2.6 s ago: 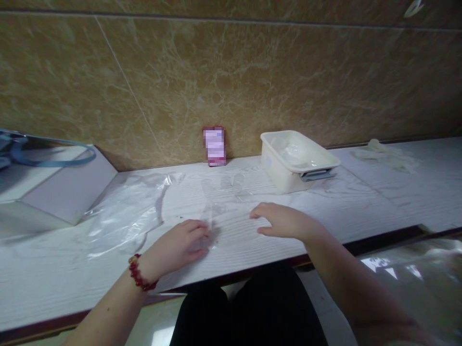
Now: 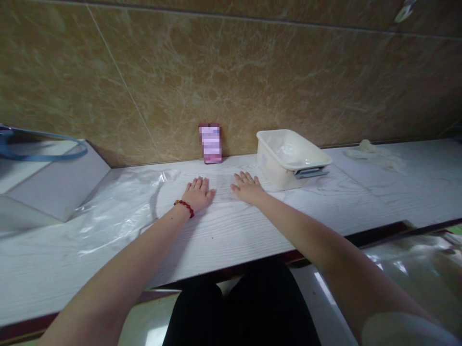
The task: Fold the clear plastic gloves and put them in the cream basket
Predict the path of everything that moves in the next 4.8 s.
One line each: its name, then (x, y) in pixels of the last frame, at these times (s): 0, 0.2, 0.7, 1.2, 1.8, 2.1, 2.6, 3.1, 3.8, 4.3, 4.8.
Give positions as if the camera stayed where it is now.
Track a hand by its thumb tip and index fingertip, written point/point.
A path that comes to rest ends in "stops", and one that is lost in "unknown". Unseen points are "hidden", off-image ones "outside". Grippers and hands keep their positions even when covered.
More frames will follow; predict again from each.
clear plastic glove: (224, 187) (225, 188) (228, 186) (230, 186) (230, 181) (218, 204) (209, 203) (210, 201) (212, 205) (208, 204) (209, 199)
left hand: (212, 190)/(207, 179) (209, 191)/(209, 183) (228, 202)/(226, 206) (235, 197)/(238, 188) (220, 166)/(227, 166) (211, 186)/(216, 186) (203, 193)/(207, 194) (204, 199)/(208, 195) (203, 204)/(206, 194) (198, 203)/(205, 188) (193, 199)/(200, 184)
right hand: (231, 185)/(235, 175) (241, 187)/(239, 179) (249, 202)/(248, 202) (247, 193)/(245, 192) (250, 176)/(241, 180) (240, 179)/(233, 194) (212, 220)/(208, 202) (217, 203)/(221, 200) (230, 193)/(229, 187) (222, 199)/(225, 197) (232, 177)/(220, 196)

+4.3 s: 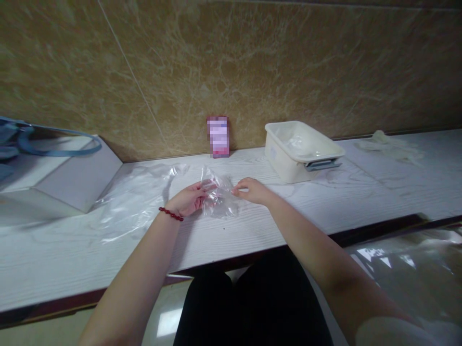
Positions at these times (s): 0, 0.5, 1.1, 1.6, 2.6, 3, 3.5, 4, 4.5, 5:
left hand: (209, 196)/(215, 181) (205, 191)/(211, 176) (207, 195)/(212, 182) (210, 198)/(215, 187) (208, 197)/(212, 184) (208, 192)/(211, 181) (205, 189)/(209, 174) (205, 189)/(213, 181) (204, 189)/(203, 185) (204, 183)/(206, 184)
right hand: (232, 192)/(234, 190) (242, 170)/(231, 188) (229, 188)/(236, 175) (211, 213)/(210, 201) (237, 186)/(240, 183) (232, 195)/(239, 183) (228, 190)/(231, 193) (231, 186)/(230, 186) (236, 189)/(233, 187) (240, 189)/(239, 186)

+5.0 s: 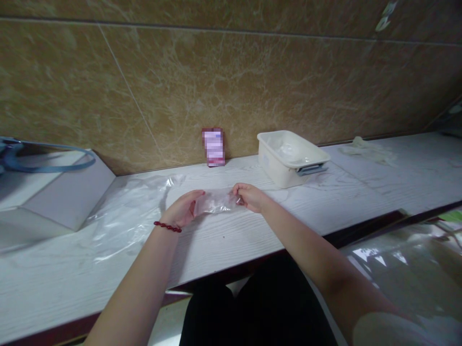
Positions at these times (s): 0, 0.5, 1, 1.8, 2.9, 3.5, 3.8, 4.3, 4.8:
clear plastic glove: (217, 202) (218, 197) (219, 195) (261, 145) (277, 150) hidden hidden hidden hidden
left hand: (203, 192)/(204, 193) (212, 195)/(208, 187) (213, 196)/(209, 183) (210, 193)/(203, 179) (215, 197)/(211, 185) (216, 200)/(218, 196) (203, 203)/(209, 202) (105, 217)/(122, 200) (138, 203)/(143, 207)
right hand: (237, 196)/(236, 193) (229, 188)/(230, 190) (228, 190)/(228, 189) (271, 138)/(271, 136) (272, 148)/(267, 144) (276, 152)/(273, 152) (263, 142)/(261, 141) (251, 223)/(246, 225) (259, 226)/(255, 226)

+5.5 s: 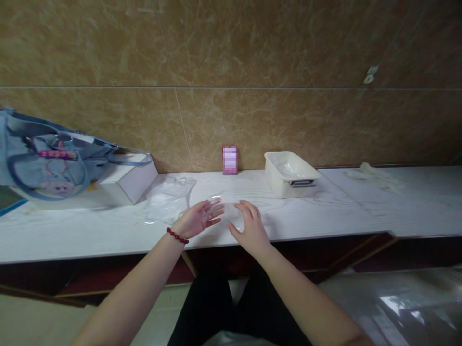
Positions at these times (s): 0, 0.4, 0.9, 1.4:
clear plastic glove: (219, 211) (223, 216) (225, 219) (235, 211)
left hand: (210, 202)/(219, 199) (222, 210)/(231, 209) (222, 199)/(224, 187) (229, 178)/(229, 174)
right hand: (231, 224)/(234, 206) (220, 234)/(219, 212) (239, 206)/(232, 207) (240, 173)/(241, 173)

